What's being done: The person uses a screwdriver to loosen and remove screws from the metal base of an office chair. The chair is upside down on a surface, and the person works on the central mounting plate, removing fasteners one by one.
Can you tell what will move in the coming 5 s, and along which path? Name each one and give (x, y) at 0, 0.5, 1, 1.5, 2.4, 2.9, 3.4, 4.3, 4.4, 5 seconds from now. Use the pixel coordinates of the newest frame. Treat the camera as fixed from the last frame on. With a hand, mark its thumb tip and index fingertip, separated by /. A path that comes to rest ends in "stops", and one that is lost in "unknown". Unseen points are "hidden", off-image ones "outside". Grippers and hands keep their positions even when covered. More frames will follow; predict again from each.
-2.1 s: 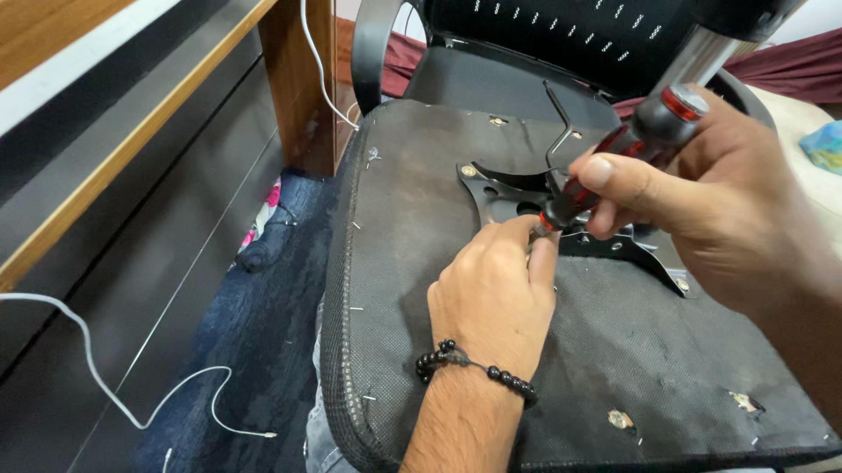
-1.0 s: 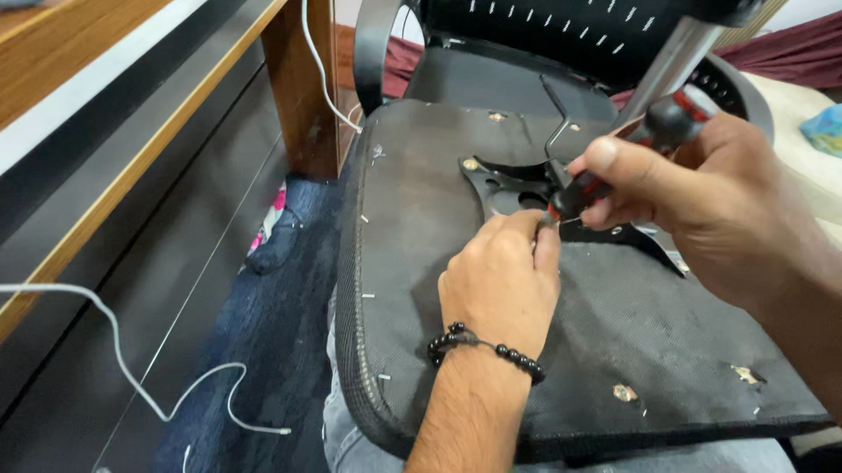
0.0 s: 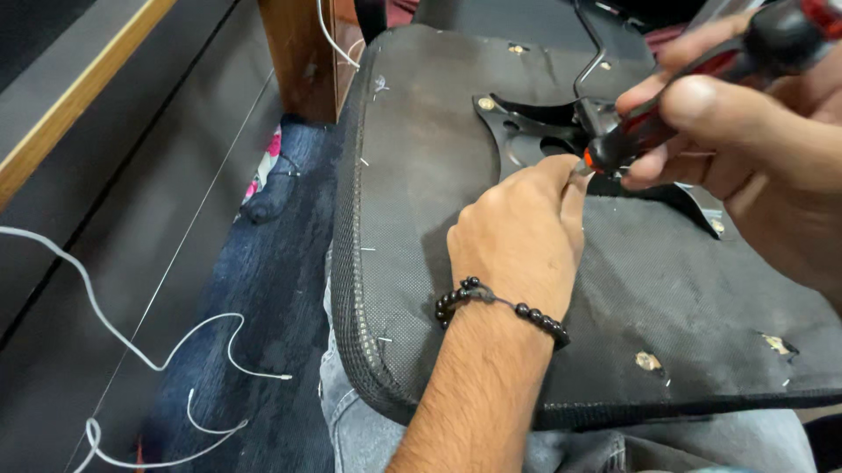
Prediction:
red and black screwdriver: (647, 126) (651, 119) (648, 126) (639, 112) (640, 91) (637, 103) (639, 99) (645, 84) (639, 100) (641, 110)
left hand: (581, 177)/(571, 175) (576, 174)/(572, 172) (573, 182)/(564, 171) (570, 175)/(564, 162) (577, 177)/(533, 148) (541, 212)/(514, 178) (533, 212)/(512, 180) (535, 207)/(522, 187) (539, 195)/(526, 188) (577, 189)/(553, 166)
right hand: (704, 100)/(682, 57) (706, 102)/(626, 83) (662, 123)/(617, 104) (717, 81)/(664, 58) (719, 37)/outside (710, 60)/(674, 29) (735, 34)/outside outside (749, 12)/outside (726, 77)/outside

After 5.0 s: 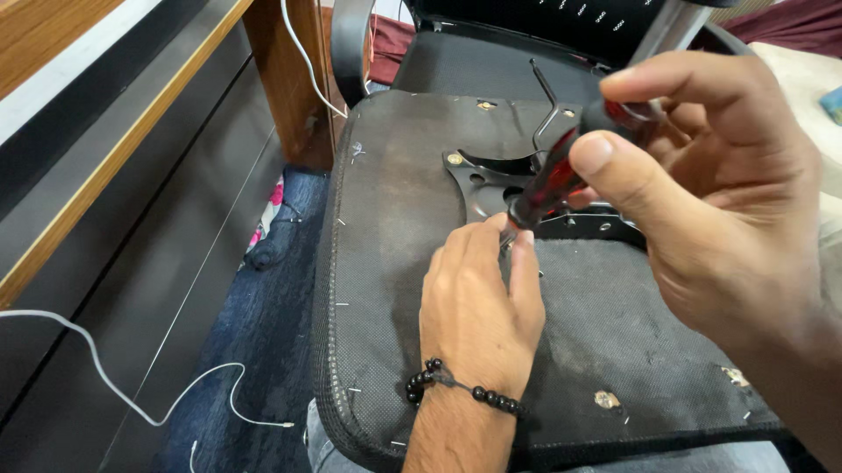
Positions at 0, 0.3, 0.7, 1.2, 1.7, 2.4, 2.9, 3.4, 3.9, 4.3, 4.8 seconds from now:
red and black screwdriver: (558, 175) (546, 167) (592, 174) (591, 144) (599, 137) (543, 144) (544, 165) (548, 163) (550, 165) (561, 168) (557, 170)
left hand: (523, 239)/(502, 219) (510, 227)/(508, 209) (541, 231)/(503, 231) (533, 129)/(482, 103) (632, 171)/(577, 139) (595, 130)/(516, 146) (573, 175)/(537, 238) (555, 187)/(537, 214) (528, 180)/(531, 235) (531, 179)/(525, 235) (522, 169)/(521, 220)
right hand: (606, 154)/(619, 92) (586, 150)/(609, 82) (698, 83)/(586, 141) (678, 23)/(556, 122) outside/(555, 21) (562, 83)/(604, 41) (570, 124)/(617, 69) (570, 115)/(606, 77) (588, 118)/(608, 71) (601, 123)/(631, 90) (604, 116)/(638, 72)

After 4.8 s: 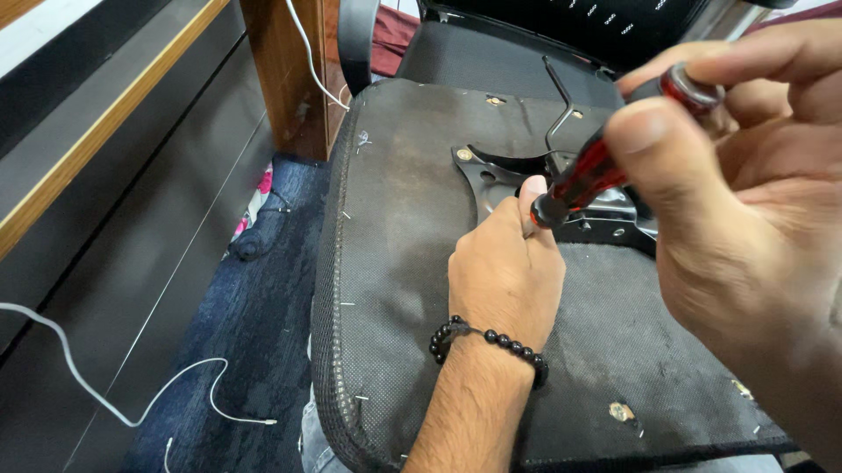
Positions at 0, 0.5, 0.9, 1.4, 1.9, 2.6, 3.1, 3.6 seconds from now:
red and black screwdriver: (585, 177) (587, 185) (582, 163) (583, 167) (592, 174) (586, 170) (601, 188) (604, 194)
left hand: (543, 174)/(535, 227) (545, 185)/(535, 243) (542, 186)/(532, 240) (544, 182)/(533, 243) (544, 183)/(530, 244) (545, 187)/(533, 240) (553, 196)/(529, 254) (576, 220)/(546, 230)
right hand: (653, 123)/(696, 79) (649, 133)/(686, 90) (682, 120)/(700, 81) (653, 113)/(697, 72) (682, 135)/(711, 67) (674, 125)/(694, 73) (662, 118)/(672, 97) (609, 141)/(625, 132)

